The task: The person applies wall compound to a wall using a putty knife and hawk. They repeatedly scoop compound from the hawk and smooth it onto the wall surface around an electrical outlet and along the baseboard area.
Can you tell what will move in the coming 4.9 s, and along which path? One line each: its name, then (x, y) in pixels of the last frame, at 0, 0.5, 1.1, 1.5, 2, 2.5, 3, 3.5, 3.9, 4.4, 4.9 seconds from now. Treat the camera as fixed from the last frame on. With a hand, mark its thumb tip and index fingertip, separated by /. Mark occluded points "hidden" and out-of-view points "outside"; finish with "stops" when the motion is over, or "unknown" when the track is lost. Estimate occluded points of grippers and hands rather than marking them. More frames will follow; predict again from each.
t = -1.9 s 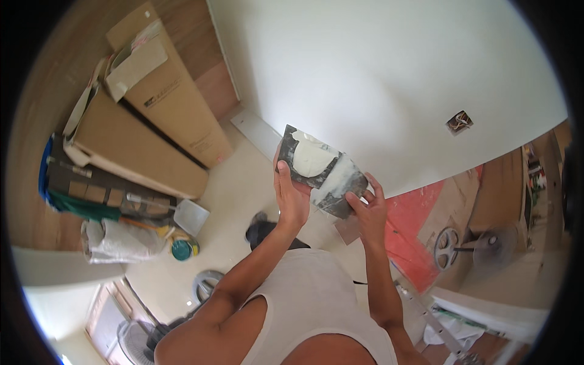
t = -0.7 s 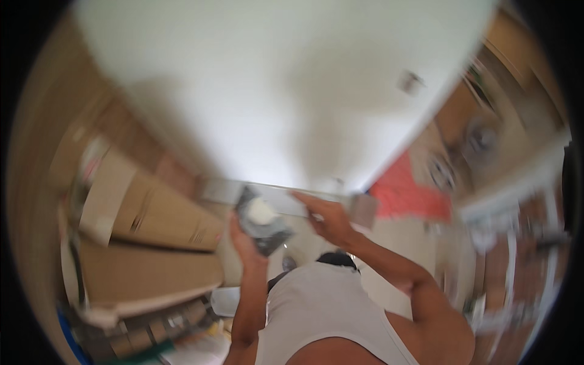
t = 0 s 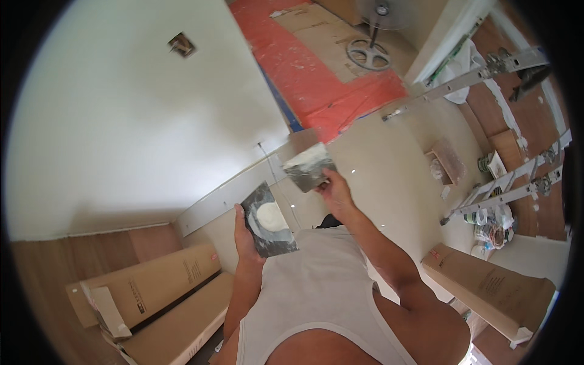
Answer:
wide metal hawk plate with compound: (268, 221) (227, 234) (162, 274) (156, 265) (204, 218) (208, 213) (189, 218) (180, 225) (182, 239) (187, 235) (187, 243)
small metal putty knife: (309, 167) (212, 189) (147, 242) (147, 228) (205, 192) (212, 188) (193, 193) (176, 206) (176, 213) (176, 222) (176, 223)
small wooden stool: (304, 140) (304, 140) (304, 140) (304, 140) (304, 140) (303, 154) (338, 190) (306, 196) stops
power cord with black plug: (272, 171) (268, 176) (258, 195) (258, 198) (285, 196) (263, 181) stops
left hand: (234, 206)/(255, 192) (196, 219)/(212, 206) (140, 265)/(151, 255) (136, 251)/(146, 242) (190, 205)/(199, 202) (202, 201)/(207, 192) (187, 210)/(190, 200) (177, 224)/(175, 214) (171, 242)/(169, 236) (178, 235)/(173, 229) (181, 239)/(174, 231)
right hand: (322, 169)/(315, 166) (255, 188)/(250, 193) (230, 215)/(233, 225) (227, 217)/(230, 227) (283, 201)/(287, 201) (312, 167)/(311, 156) (348, 215)/(346, 199) (227, 213)/(221, 211) (224, 245)/(221, 244) (231, 236)/(229, 232) (230, 250)/(227, 249)

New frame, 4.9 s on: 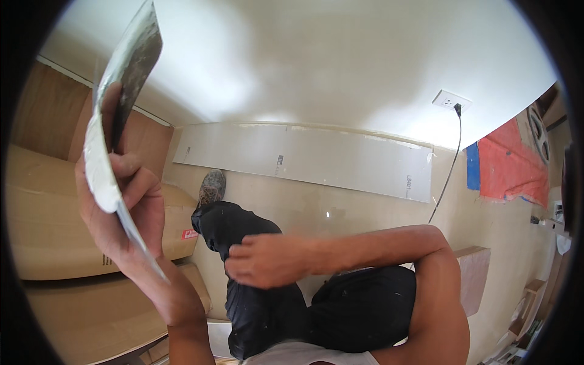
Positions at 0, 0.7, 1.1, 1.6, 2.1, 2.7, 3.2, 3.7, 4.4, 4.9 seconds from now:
wide metal hawk plate with compound: (109, 178) (106, 192) (198, 193) (199, 206) (277, 215) (312, 179) (297, 200) (219, 206) (263, 166) (251, 160)
small metal putty knife: (132, 68) (157, 66) (229, 137) (226, 162) (321, 174) (338, 139) (327, 146) (277, 170) (323, 169) (383, 114)
long white laminate board: (297, 157) (297, 157) (314, 159) (298, 173) (300, 200) stops
left hand: (89, 146)/(107, 101) (113, 124)/(136, 86) (199, 142)/(225, 144) (204, 165)/(227, 167) (272, 173)/(290, 185) (296, 143)/(320, 156) (279, 162)/(300, 172) (200, 183)/(223, 182) (249, 136)/(271, 139) (243, 141)/(262, 137)
right hand: (247, 280)/(240, 271) (233, 284)/(226, 269) (339, 162)/(346, 144) (334, 161)/(337, 144) (347, 171)/(340, 162) (337, 186)/(336, 169) (337, 146)/(331, 142) (280, 167)/(278, 164) (320, 170)/(320, 165) (381, 120)/(392, 114)

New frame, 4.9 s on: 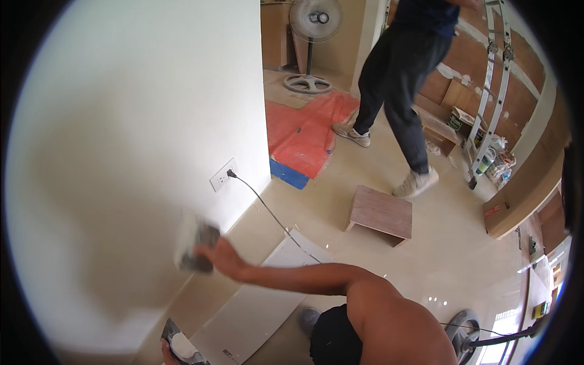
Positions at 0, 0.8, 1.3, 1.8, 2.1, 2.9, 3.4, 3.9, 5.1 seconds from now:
wide metal hawk plate with compound: (182, 347) (197, 332) (205, 338) (182, 332) (174, 347) (194, 335) (204, 331) (196, 339) (193, 357)
small metal putty knife: (197, 244) (211, 310) (219, 312) (193, 324) (226, 283) (276, 231) (250, 275) (213, 321) (275, 180)
left hand: (164, 341)/(171, 328) (165, 320)/(183, 315) (176, 325)/(192, 325) (169, 332)/(177, 320) (152, 345)/(159, 328) (169, 331)/(180, 321) (177, 327)/(187, 316) (170, 332)/(180, 321) (170, 350)/(179, 344)
right hand: (199, 250)/(202, 235) (228, 310)/(210, 316) (233, 315)/(219, 322) (210, 327)/(183, 331) (236, 282)/(223, 270) (266, 219)/(275, 205) (247, 271)/(245, 269) (224, 320)/(208, 326) (275, 185)/(279, 184)

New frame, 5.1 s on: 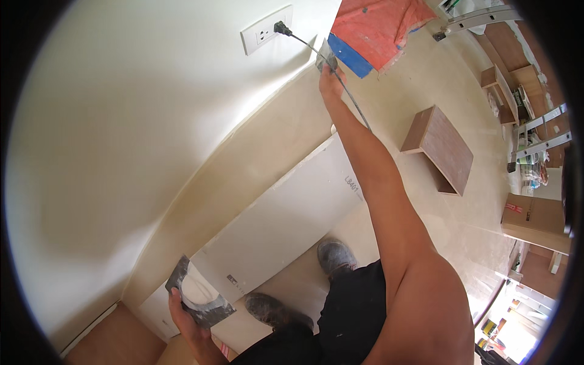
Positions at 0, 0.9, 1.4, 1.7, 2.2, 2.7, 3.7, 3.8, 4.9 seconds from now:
wide metal hawk plate with compound: (198, 294) (202, 293) (203, 293) (204, 292) (203, 287) (202, 287) (179, 278) (180, 277) (201, 299)
small metal putty knife: (326, 57) (314, 44) (324, 43) (323, 45) (288, 64) (249, 100) (197, 264) (199, 249) (284, 76)
left hand: (171, 289)/(181, 277) (176, 285)/(189, 274) (175, 283)/(190, 271) (176, 284)/(190, 271) (174, 275)/(188, 264) (174, 279)/(187, 265) (161, 277)/(172, 261) (159, 277)/(171, 261) (167, 283)/(186, 272)
right hand: (325, 64)/(329, 64) (313, 55)/(319, 48) (320, 52)/(326, 49) (316, 55)/(324, 46) (278, 80)/(289, 63) (240, 116)/(253, 95) (227, 253)/(189, 264) (233, 246)/(193, 255) (276, 92)/(292, 68)

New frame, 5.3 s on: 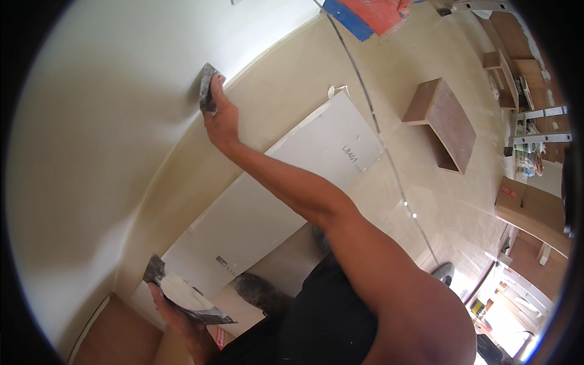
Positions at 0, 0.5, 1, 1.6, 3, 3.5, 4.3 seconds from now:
wide metal hawk plate with compound: (184, 295) (180, 305) (185, 283) (207, 288) (169, 317) (169, 321) (169, 334)
small metal putty knife: (210, 88) (187, 159) (214, 191) (240, 277) (208, 79) (166, 132) (146, 202)
left hand: (147, 285)/(166, 274) (147, 306)/(156, 286) (153, 288)/(161, 260) (168, 290)/(183, 268) (143, 325)/(143, 307) (144, 331)/(143, 313) (150, 345)/(148, 329)
right hand: (205, 109)/(219, 73) (189, 171)/(188, 157) (220, 203)/(217, 194) (255, 274)/(228, 287) (208, 99)/(211, 77) (164, 153)/(166, 126) (147, 208)/(144, 191)

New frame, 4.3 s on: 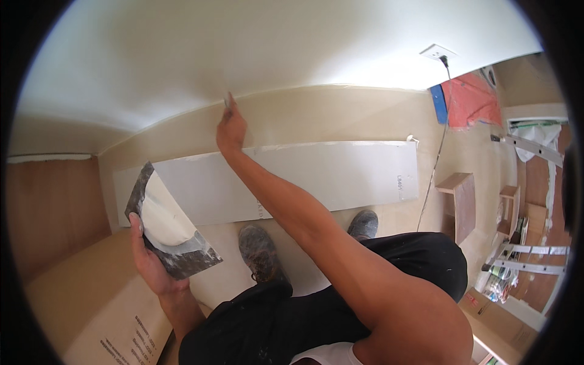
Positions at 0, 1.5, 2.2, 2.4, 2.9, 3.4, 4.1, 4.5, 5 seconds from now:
wide metal hawk plate with compound: (170, 224) (177, 220) (157, 226) (149, 208) (166, 205) (167, 216) (159, 219) (150, 208) (146, 206)
small metal putty knife: (228, 103) (297, 75) (197, 112) (175, 165) (360, 89) (301, 71) (196, 110) (160, 188) (238, 137)
left hand: (130, 220)/(146, 199) (138, 213)/(154, 190) (127, 223)/(139, 206) (128, 214)/(138, 202) (132, 199)/(151, 178) (135, 210)/(152, 190) (128, 216)/(140, 195) (129, 203)/(141, 190) (113, 211)/(127, 187)
right hand: (226, 107)/(235, 94) (282, 86)/(304, 71) (194, 122)/(201, 106) (183, 175)/(162, 152) (355, 94)/(362, 92) (286, 85)/(310, 67) (192, 118)/(200, 99) (185, 194)/(153, 188) (236, 145)/(244, 130)

